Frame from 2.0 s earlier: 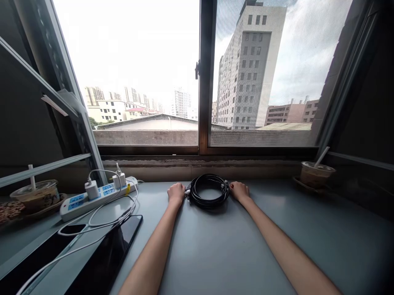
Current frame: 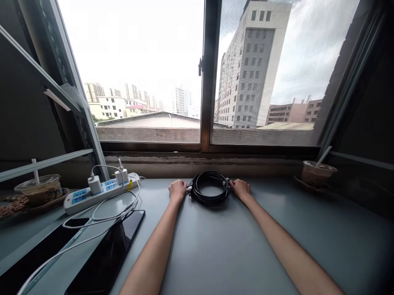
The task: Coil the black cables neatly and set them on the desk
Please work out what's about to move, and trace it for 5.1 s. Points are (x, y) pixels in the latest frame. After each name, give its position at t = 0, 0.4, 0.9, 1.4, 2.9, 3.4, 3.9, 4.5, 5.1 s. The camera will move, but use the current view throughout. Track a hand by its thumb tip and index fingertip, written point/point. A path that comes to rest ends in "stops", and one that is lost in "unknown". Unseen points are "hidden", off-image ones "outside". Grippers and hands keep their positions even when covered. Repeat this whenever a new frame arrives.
long coiled black cable: (210, 188) (210, 188) (210, 188) (210, 188) (184, 186) (167, 186) (166, 188) (169, 190) (169, 190)
short black cable: hidden hidden hidden hidden hidden hidden hidden (169, 167) (154, 148)
left hand: (184, 183)/(185, 187) (184, 183)/(185, 187) (186, 182)/(184, 187) (178, 171)/(183, 180) (201, 198)/(201, 190) (187, 193)/(185, 189) (189, 183)/(185, 182) (178, 162)/(174, 168) (162, 128)/(161, 126)

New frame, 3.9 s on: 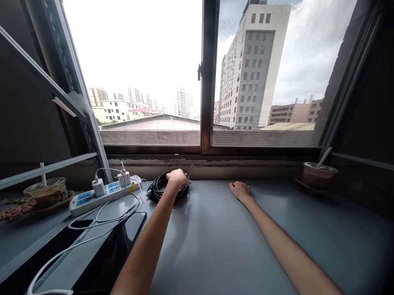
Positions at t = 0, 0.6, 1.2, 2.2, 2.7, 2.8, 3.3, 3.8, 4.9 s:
short black cable: hidden (169, 170) (155, 152) (199, 154) (225, 149) (224, 147) (218, 160) (235, 172) (215, 158)
left hand: (189, 185)/(185, 184) (178, 164)/(174, 170) (162, 132)/(161, 131) (213, 133)/(216, 133) (170, 117)/(185, 130) (152, 117)/(168, 129) (141, 119)/(147, 136) (205, 144)/(192, 162) (159, 128)/(167, 136)

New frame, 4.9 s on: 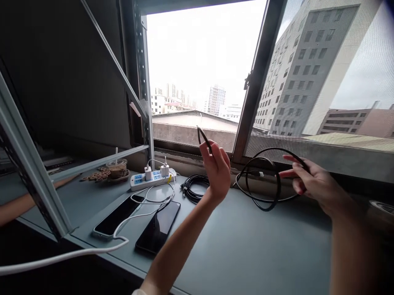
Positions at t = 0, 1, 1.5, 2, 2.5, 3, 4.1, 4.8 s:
short black cable: (259, 177) (270, 175) (280, 162) (259, 174) (256, 180) (250, 181) (270, 239) (267, 240)
left hand: (217, 146)/(219, 151) (246, 151)/(236, 150) (251, 165)/(236, 144) (249, 153)/(248, 146) (246, 150)/(250, 149) (209, 137)/(212, 146) (275, 247)/(264, 254) (280, 264)/(280, 264)
right hand: (291, 163)/(283, 158) (302, 152)/(294, 147) (361, 154)/(335, 146) (287, 153)/(280, 153) (250, 169)/(241, 176) (269, 156)/(263, 166) (294, 223)/(283, 225) (273, 244)/(261, 220)

